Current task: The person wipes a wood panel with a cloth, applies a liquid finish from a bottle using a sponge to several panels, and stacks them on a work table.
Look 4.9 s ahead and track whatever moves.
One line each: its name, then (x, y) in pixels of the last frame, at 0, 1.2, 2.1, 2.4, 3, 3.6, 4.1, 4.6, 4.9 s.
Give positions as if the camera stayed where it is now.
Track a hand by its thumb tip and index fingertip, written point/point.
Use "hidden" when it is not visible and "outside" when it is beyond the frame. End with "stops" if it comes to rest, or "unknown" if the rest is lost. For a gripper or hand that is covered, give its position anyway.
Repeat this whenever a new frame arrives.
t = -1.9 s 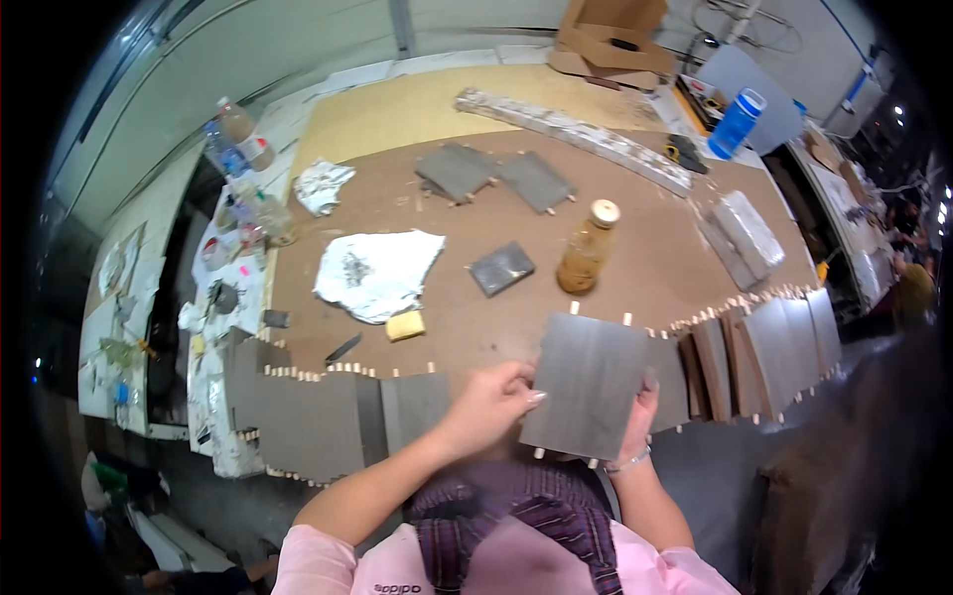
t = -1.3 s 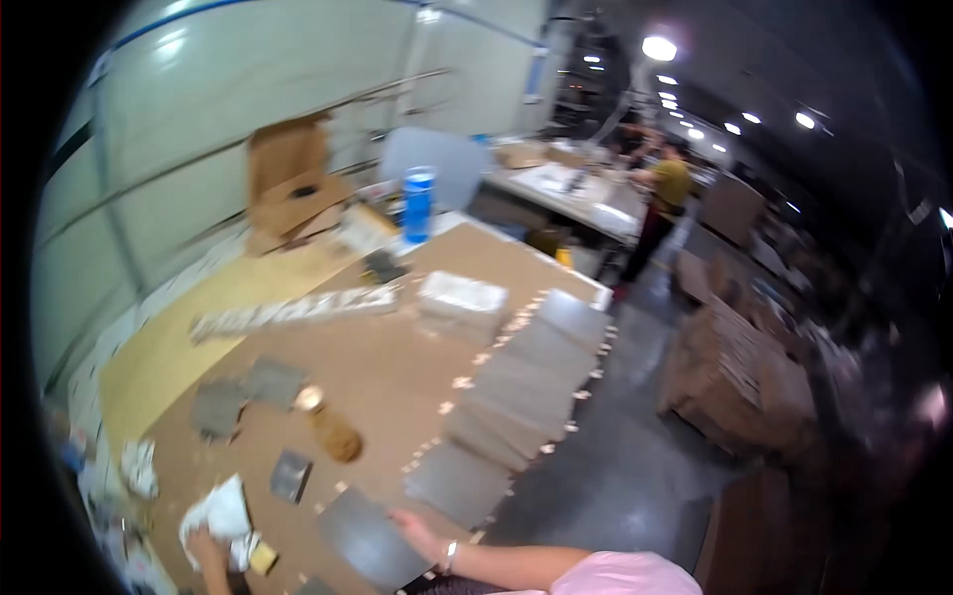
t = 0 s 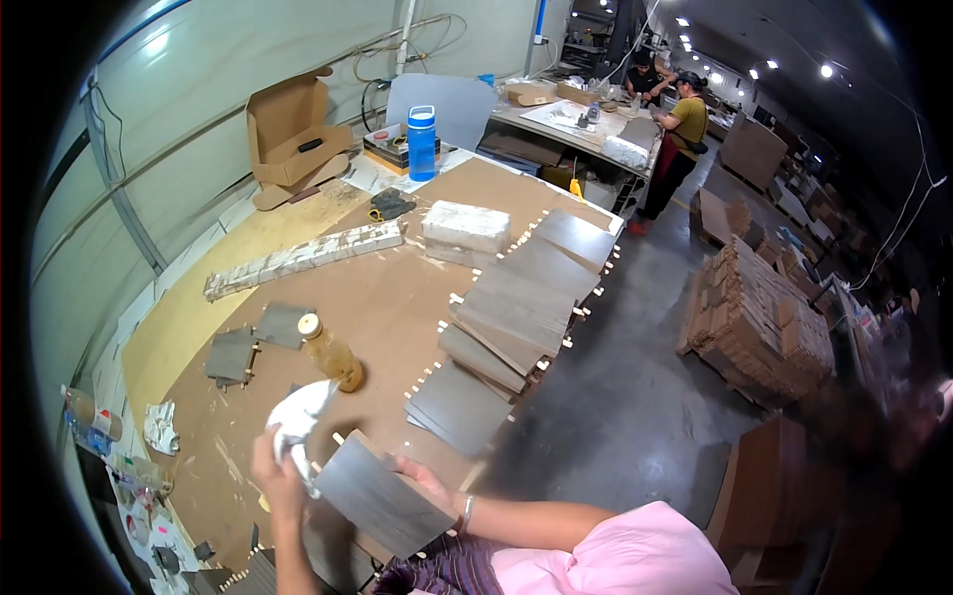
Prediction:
gray wood panel with dowels: (381, 497) (389, 446) (393, 459) (380, 468) (342, 486) (339, 492) (354, 494) (359, 494) (371, 496)
large stained white cloth: (299, 419) (266, 477) stops
left hand: (283, 456)/(280, 429) (342, 478)/(341, 463) (316, 468)/(312, 454) (399, 486)/(366, 455) (326, 495)/(322, 475) (323, 502)/(317, 480) (335, 503)/(334, 483) (346, 507)/(341, 485) (359, 507)/(350, 485)
right hand: (395, 456)/(367, 476) (423, 393)/(352, 408) (411, 410)/(373, 429) (359, 448)/(355, 412) (365, 460)/(386, 473) (384, 489)/(395, 487) (398, 484)/(401, 492) (394, 487)/(394, 487) (398, 478)/(392, 478)

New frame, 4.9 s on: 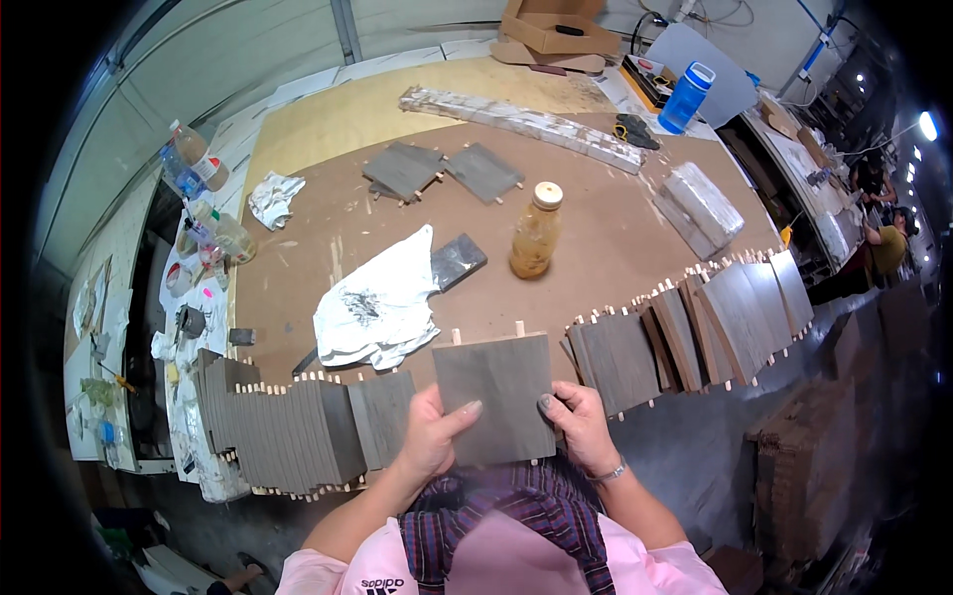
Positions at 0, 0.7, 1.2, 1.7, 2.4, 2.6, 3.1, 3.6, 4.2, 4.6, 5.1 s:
gray wood panel with dowels: (496, 400) (505, 411) (506, 414) (508, 417) (514, 415) (512, 416) (511, 407) (461, 368) (569, 374) (610, 369) (627, 437)
left hand: (479, 406)/(480, 377) (492, 417)/(494, 387) (493, 420)/(495, 391) (493, 421)/(495, 394) (467, 379)/(474, 354) (461, 378)/(469, 356) (463, 371)/(471, 357) (392, 335)/(401, 324) (526, 343)/(529, 339) (562, 353)/(559, 353) (593, 348)/(606, 326)
right hand: (538, 400)/(527, 395) (555, 369)/(535, 373) (557, 371)/(537, 381) (558, 374)/(540, 384) (554, 371)/(539, 364) (553, 372)/(537, 363) (546, 360)/(531, 358) (530, 414)/(529, 430) (613, 404)/(606, 416) (640, 404)/(639, 408) (648, 453)/(657, 432)

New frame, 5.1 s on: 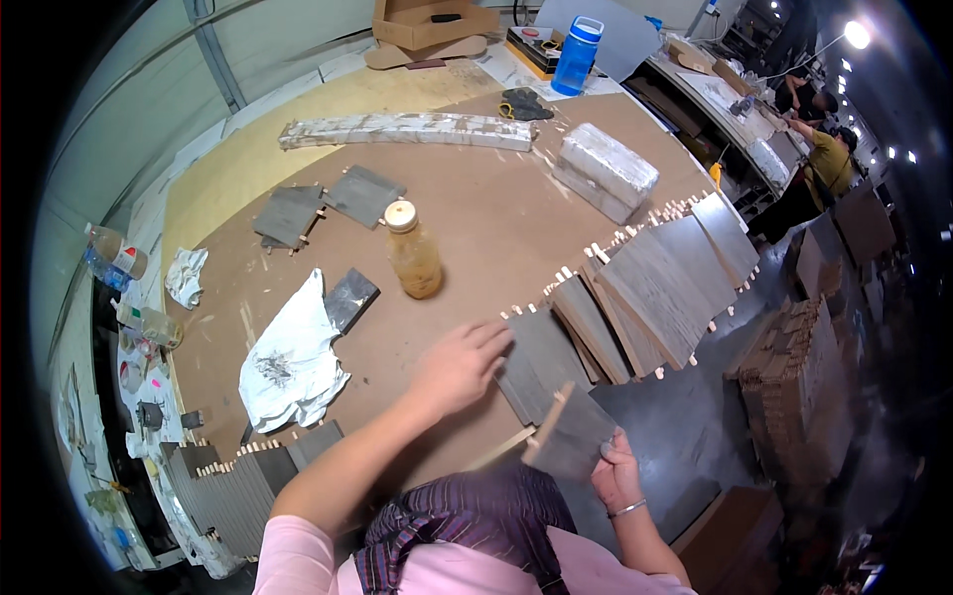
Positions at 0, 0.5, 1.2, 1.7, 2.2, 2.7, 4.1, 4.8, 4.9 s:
gray wood panel with dowels: (573, 434) (566, 441) (520, 445) (532, 421) (532, 387) (530, 382) (461, 431) stops
stack of gray wood panels: (541, 361) (541, 361) (533, 361) (534, 355) (541, 370) (531, 378) (461, 405) stops
left hand: (503, 358)/(512, 331) (500, 324)/(506, 308) (511, 319)/(511, 318) (502, 329)/(500, 329) (497, 345)/(483, 320) (513, 363)/(499, 336) (434, 440)/(410, 362) (443, 449)/(414, 371) (448, 439)/(412, 367)
right hand: (600, 446)/(605, 421) (598, 448)/(596, 420) (561, 436)/(559, 398) (570, 434)/(572, 412) (566, 416)/(566, 398) (555, 410)/(557, 390) (488, 445)/(530, 365) (480, 448)/(527, 369) (471, 444)/(523, 372)

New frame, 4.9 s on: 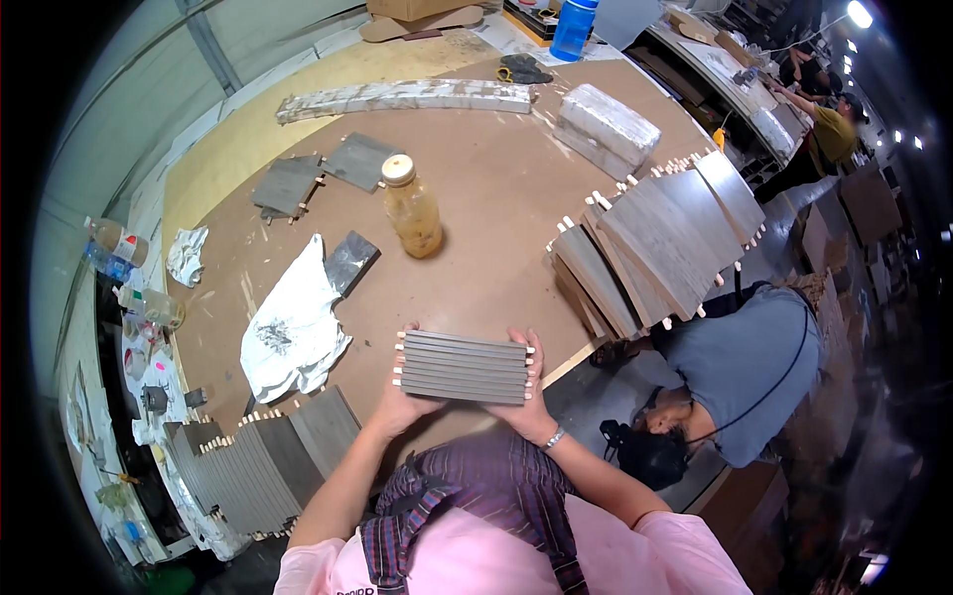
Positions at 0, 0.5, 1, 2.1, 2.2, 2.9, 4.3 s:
gray wood panel with dowels: (463, 396) (492, 354) (538, 318) stops
gray wood panel with dowels: hidden hidden hidden (333, 440) (334, 438) (348, 433) (390, 396)
stack of gray wood panels: (463, 367) (491, 359) (536, 324) stops
large stained white cloth: (292, 329) (292, 329) (292, 329) (292, 329) (292, 329) (292, 329) (311, 334)
left hand: (452, 401)/(415, 328) (460, 349)/(458, 322) (523, 299)/(517, 289) (347, 444)/(314, 427) (346, 447)/(313, 430) (356, 456)/(324, 436) (314, 346)/(298, 332)
right hand: (476, 405)/(527, 330) (510, 375)/(527, 348) (556, 346)/(547, 348) (372, 444)/(376, 426) (368, 447)/(369, 428) (367, 438)/(368, 416) (415, 398)/(392, 373)

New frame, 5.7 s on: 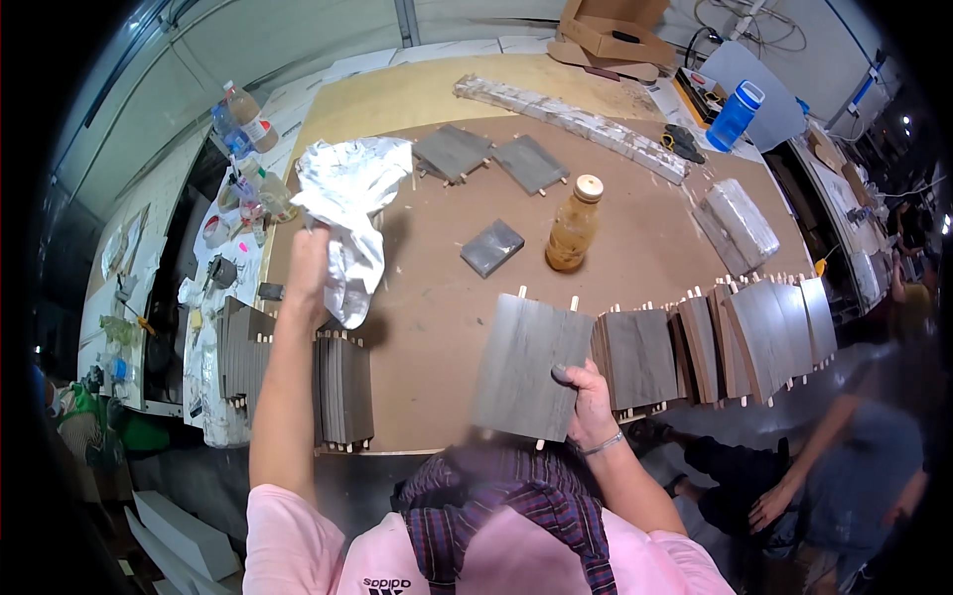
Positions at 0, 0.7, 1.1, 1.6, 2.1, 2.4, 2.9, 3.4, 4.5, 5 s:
gray wood panel with dowels: (532, 367) (518, 354) (517, 354) (518, 347) (519, 337) (517, 345) (500, 365) (503, 369) (522, 334) (535, 332)
large stained white cloth: (351, 216) (348, 226) (325, 229) (535, 321) (449, 262) (430, 289) stops
yellow sponge: hidden hidden (362, 322) (362, 322) (362, 322) (362, 322) (362, 322) (375, 322) (507, 375) (478, 374)
left hand: (330, 224)/(347, 229) (322, 210)/(332, 240) (277, 193)/(311, 206) (488, 325)/(514, 292) (434, 282)/(430, 250) (470, 324)/(476, 308) (465, 348)/(475, 351) (366, 329)/(364, 318) (497, 401)/(514, 377) (463, 396)/(478, 377)
right hand: (559, 368)/(548, 345) (554, 337)/(535, 330) (548, 339)/(531, 334) (538, 323)/(534, 298) (544, 347)/(538, 319) (538, 353)/(531, 326) (547, 346)/(497, 339) (546, 341)/(487, 342) (560, 310)/(512, 304) (589, 308)/(526, 295)

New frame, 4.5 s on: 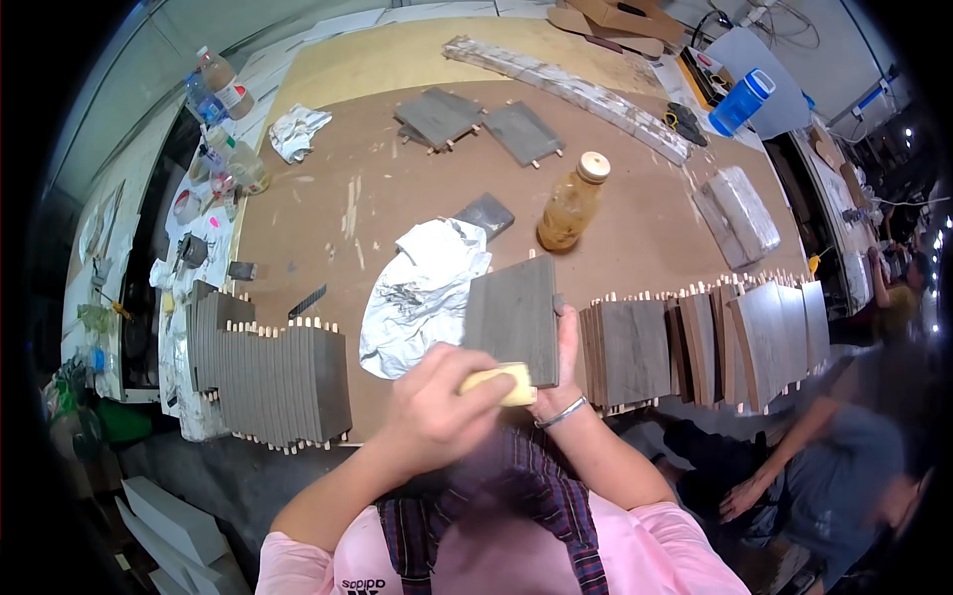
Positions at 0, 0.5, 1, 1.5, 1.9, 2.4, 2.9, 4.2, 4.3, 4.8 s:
gray wood panel with dowels: (514, 324) (528, 321) (501, 358) (494, 371) (499, 370) (480, 377) (479, 390) (529, 318) (526, 316) (535, 316)
yellow sponge: (502, 384) (468, 378) (467, 345) (450, 322) (409, 297) (428, 328) (451, 347) (500, 372) (518, 383) (499, 375)
left hand: (486, 400)/(506, 378) (449, 392)/(465, 374) (474, 364)/(463, 325) (457, 339)/(445, 307) (416, 311)/(410, 291) (403, 329)/(420, 304) (443, 349)/(446, 325) (487, 389)/(498, 356) (507, 399)/(526, 371) (479, 384)/(501, 369)
right hand: (556, 299)/(504, 290) (588, 298)/(519, 280) (530, 393)/(506, 288) (526, 406)/(497, 302) (550, 392)/(495, 331) (495, 346)/(477, 326) (488, 409)/(467, 352) (577, 292)/(507, 275) (575, 289)/(506, 273) (585, 289)/(516, 269)

